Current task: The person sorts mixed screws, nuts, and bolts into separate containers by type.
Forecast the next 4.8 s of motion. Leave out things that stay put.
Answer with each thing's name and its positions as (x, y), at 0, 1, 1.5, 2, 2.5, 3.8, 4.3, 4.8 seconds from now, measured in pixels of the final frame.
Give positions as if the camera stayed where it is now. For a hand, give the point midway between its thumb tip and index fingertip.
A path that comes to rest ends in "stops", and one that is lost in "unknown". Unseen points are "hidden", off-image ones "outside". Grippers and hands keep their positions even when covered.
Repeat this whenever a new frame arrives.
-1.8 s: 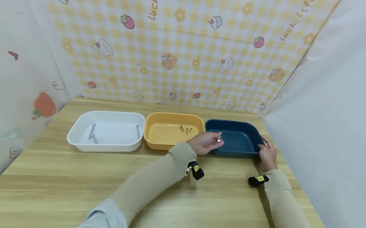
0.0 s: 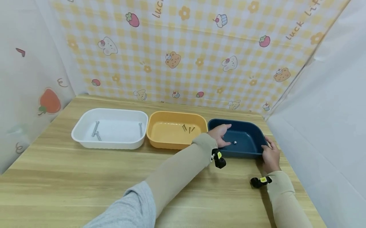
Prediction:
large silver hex nut: (151, 181) (151, 181) (151, 181) (151, 181) (153, 180) (206, 135) hidden hidden
left hand: (226, 128) (201, 144) (163, 172) (149, 186) (150, 185) (207, 134) (223, 137) (222, 140)

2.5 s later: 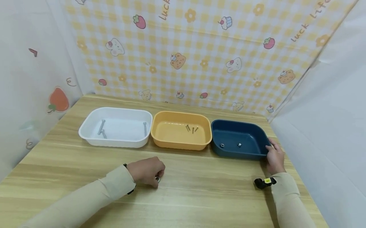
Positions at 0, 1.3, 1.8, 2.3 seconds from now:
large silver hex nut: (157, 179) (210, 135) hidden hidden
left hand: (154, 183) (211, 134) (226, 137) (226, 141)

